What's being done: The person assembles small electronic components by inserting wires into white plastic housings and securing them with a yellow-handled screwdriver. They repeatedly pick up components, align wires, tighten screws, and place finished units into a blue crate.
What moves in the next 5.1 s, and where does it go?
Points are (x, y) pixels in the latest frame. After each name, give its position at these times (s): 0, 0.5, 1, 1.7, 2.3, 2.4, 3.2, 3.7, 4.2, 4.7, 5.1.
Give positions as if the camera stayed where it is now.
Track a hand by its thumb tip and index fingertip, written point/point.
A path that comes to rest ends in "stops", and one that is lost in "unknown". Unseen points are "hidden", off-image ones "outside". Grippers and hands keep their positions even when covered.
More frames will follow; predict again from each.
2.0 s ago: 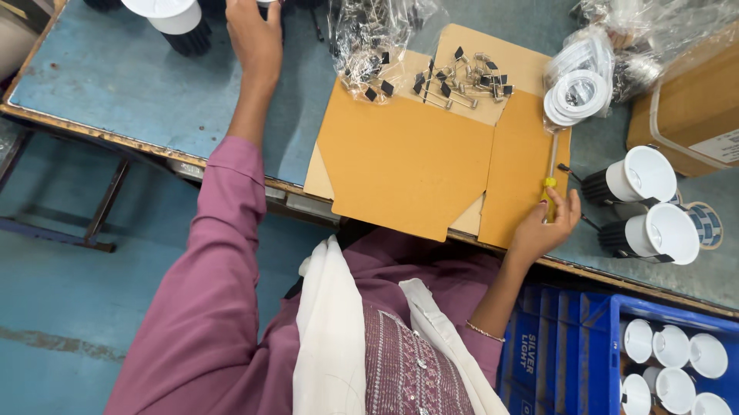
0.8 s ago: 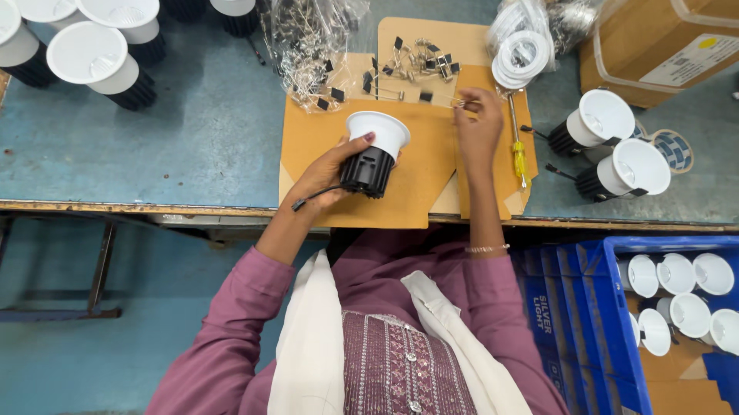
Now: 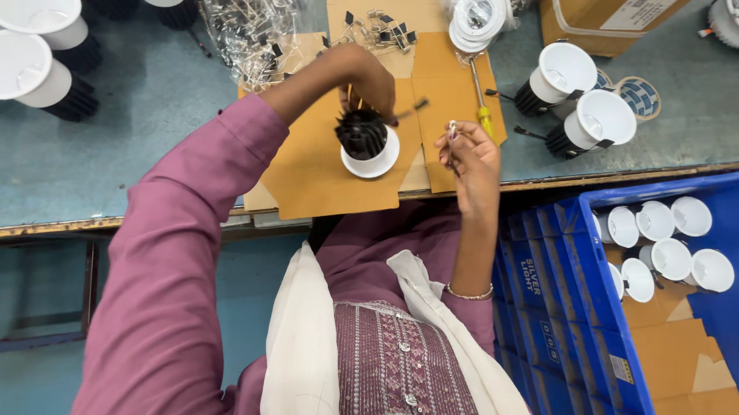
white downlight with black heat sink: (366, 141) (380, 131) (380, 131) (380, 131) (380, 131) (380, 131) (380, 144) (386, 151) (397, 151) (404, 153) (409, 151)
metal spring clip with black tip: (453, 141) (416, 183) (398, 199) (403, 198) (400, 206) (402, 209) (400, 190) (393, 180) (397, 179) (400, 181) (405, 179)
left hand: (391, 122)/(380, 115) (412, 172)/(418, 162) (395, 195)/(395, 192) (401, 195)/(396, 195) (403, 177)/(389, 164) (398, 180)/(385, 107) (377, 173)/(377, 135) (372, 155)/(384, 145) (391, 160)/(393, 150) (394, 165)/(398, 155) (399, 162)/(401, 154)
right hand: (453, 134)/(449, 128) (417, 176)/(404, 179) (407, 198)/(398, 195) (407, 195)/(400, 193) (396, 208)/(384, 198) (405, 204)/(389, 197) (406, 192)/(399, 192) (399, 186)/(387, 192) (400, 188)/(388, 197) (400, 190)/(388, 198) (406, 189)/(392, 196)

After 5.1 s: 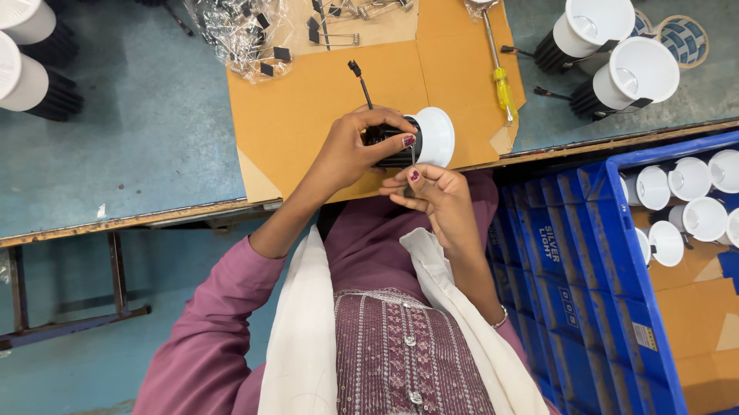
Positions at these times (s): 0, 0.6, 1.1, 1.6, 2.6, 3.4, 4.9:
white downlight with black heat sink: (415, 138) (417, 136) (417, 140) (420, 144) (422, 142) (397, 122) (396, 133)
yellow-handled screwdriver: (498, 67) (498, 67) (498, 67) (498, 67) (498, 67) (498, 67) (403, 46)
metal spring clip with black tip: (413, 158) (421, 156) (424, 149) (430, 150) (428, 148) (409, 145) (401, 149)
left hand: (405, 141)/(408, 131) (405, 142)/(409, 131) (412, 142)/(417, 132) (412, 145)/(420, 133) (414, 145)/(421, 136) (513, 130)/(543, 101) outside/(404, 52)
right hand: (415, 169)/(399, 177) (422, 168)/(416, 167) (427, 160)/(418, 115) (429, 160)/(422, 117) (442, 149)/(425, 122) (401, 148)/(412, 149) (395, 153)/(408, 160)

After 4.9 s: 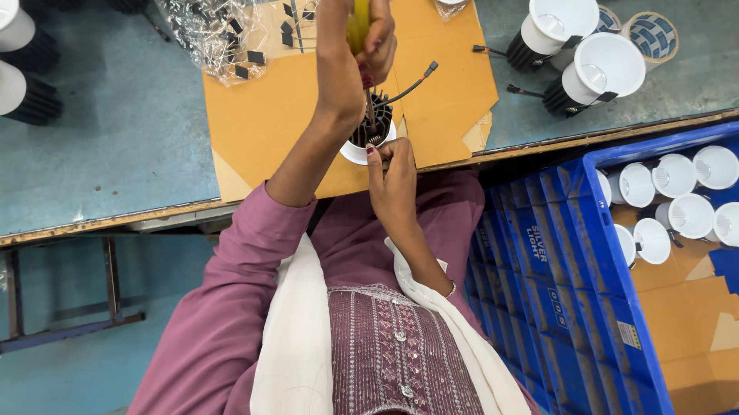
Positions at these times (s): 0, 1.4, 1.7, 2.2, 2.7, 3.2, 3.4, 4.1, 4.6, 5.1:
white downlight with black heat sink: (369, 129) (351, 126) (353, 125) (356, 124) (357, 121) (361, 120) (365, 117) (380, 110) stops
yellow-handled screwdriver: (361, 40) (392, 42) (391, 33) (392, 31) (395, 33) (402, 41) (350, 68) (251, 119) (240, 124) (240, 124)
metal spring clip with black tip: (376, 145) hidden (380, 160) (388, 154) (389, 159) hidden hidden hidden hidden hidden
metal spring clip with black tip: (304, 40) (304, 40) (304, 40) (304, 40) (304, 40) (304, 40) (304, 40) (332, 42) (347, 44) (450, 183)
left hand: outside/(363, 46) (411, 13)/(400, 67) (408, 6)/(400, 61) (406, 7)/(401, 63) (411, 9)/(406, 59) (423, 6)/(414, 63) (405, 40)/(404, 84) (327, 124)/(308, 110) (289, 104)/(279, 91) (415, 205)/(417, 169)
right hand: (371, 149)/(384, 156) (387, 148)/(389, 158) (391, 146)/(385, 159) (393, 143)/(387, 156) (380, 152)/(393, 149) (370, 149)/(403, 120) (361, 136)/(392, 106) (406, 93)/(376, 65) (350, 51)/(348, 47) (467, 190)/(457, 176)

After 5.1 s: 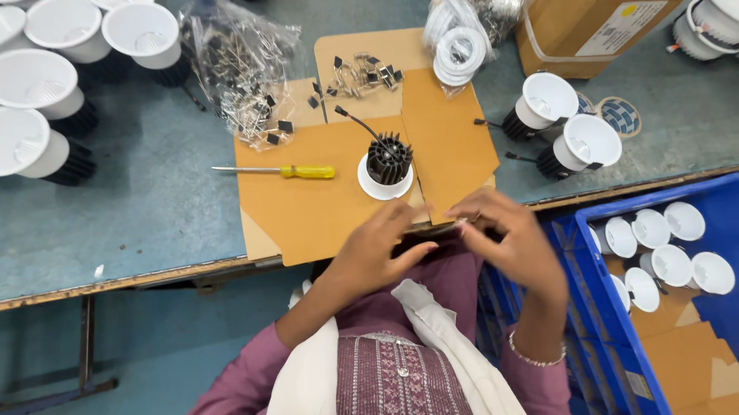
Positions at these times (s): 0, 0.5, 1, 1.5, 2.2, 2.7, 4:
white downlight with black heat sink: (387, 165) (387, 165) (387, 165) (387, 165) (383, 162) (380, 155) (382, 187)
metal spring clip with black tip: (460, 222) (432, 229) (419, 243) (407, 240) (420, 231) (419, 230) (375, 206)
left hand: (421, 245)/(422, 214) (424, 243)/(421, 236) (420, 227)/(420, 227) (408, 223)/(407, 225) (368, 171)/(409, 143) (374, 164)/(413, 147) (362, 194)/(375, 180)
right hand: (466, 233)/(457, 220) (438, 235)/(434, 231) (424, 240)/(427, 232) (415, 241)/(406, 241) (425, 237)/(410, 233) (424, 235)/(410, 235) (392, 215)/(380, 225)

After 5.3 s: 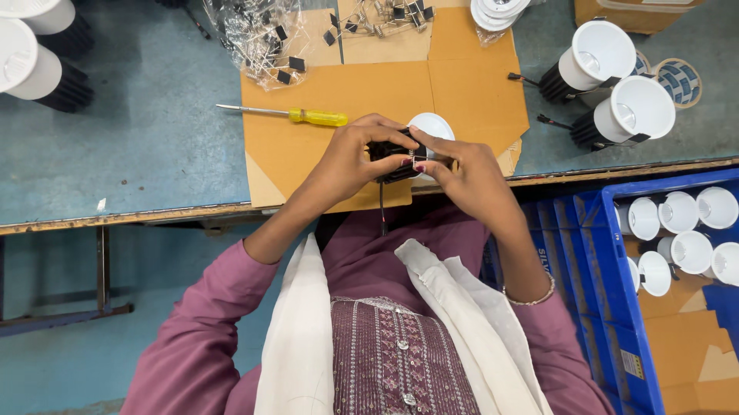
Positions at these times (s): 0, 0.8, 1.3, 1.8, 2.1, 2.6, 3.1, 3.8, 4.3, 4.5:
white downlight with black heat sink: (410, 148) (417, 150) (407, 145) (401, 146) (396, 148) (393, 151) (403, 153) (387, 140) stops
yellow-handled screwdriver: (284, 114) (284, 114) (284, 114) (283, 115) (263, 57) (394, 101) (423, 118) (466, 106) (492, 98) (488, 91)
metal spring clip with black tip: (416, 156) (425, 151) (419, 152) (412, 169) (402, 173) (397, 169) (403, 167) stops
left hand: (406, 162)/(412, 144) (410, 160)/(422, 144) (412, 155)/(408, 96) (321, 125)/(316, 92) (282, 49)/(280, 48) (368, 32)/(404, 93) (419, 85)/(423, 129) (529, 111)/(469, 136) (508, 55)/(472, 107) (501, 48)/(465, 102)
right hand: (422, 168)/(413, 127) (429, 163)/(423, 130) (420, 160)/(435, 155) (402, 173)/(404, 179) (393, 175)/(401, 182) (387, 174)/(394, 180) (392, 173)/(396, 178) (404, 183)/(407, 183) (414, 165)/(416, 176) (416, 163)/(414, 174)

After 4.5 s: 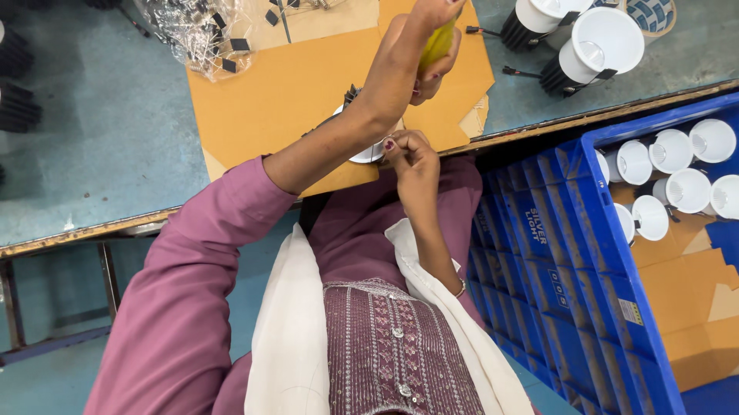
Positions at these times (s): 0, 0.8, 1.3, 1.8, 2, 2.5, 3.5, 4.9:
white downlight with black heat sink: (359, 121) (366, 118) (426, 100) (520, 51) (516, 52) (520, 51) (548, 86) (587, 71)
yellow-handled screwdriver: (432, 55) (437, 57) (329, 85) (300, 108) (298, 106) (297, 106) (303, 112) (298, 75)
white downlight with black heat sink: (595, 50) (595, 50) (595, 50) (595, 50) (595, 50) (595, 50) (595, 50) (599, 66)
left hand: (443, 3)/(420, 70) (438, 11)/(423, 75) (374, 105)/(335, 94) (359, 117)/(334, 102) (359, 117)/(334, 102) (358, 117)/(334, 101) (358, 125)/(336, 109) (389, 102)/(380, 64)
right hand: (387, 141)/(388, 153) (360, 147)/(399, 110) (451, 109)/(433, 93) (532, 77)/(489, 56) (527, 87)/(491, 82) (546, 46)/(555, 52) (547, 88)/(557, 44) (627, 70)/(636, 62)

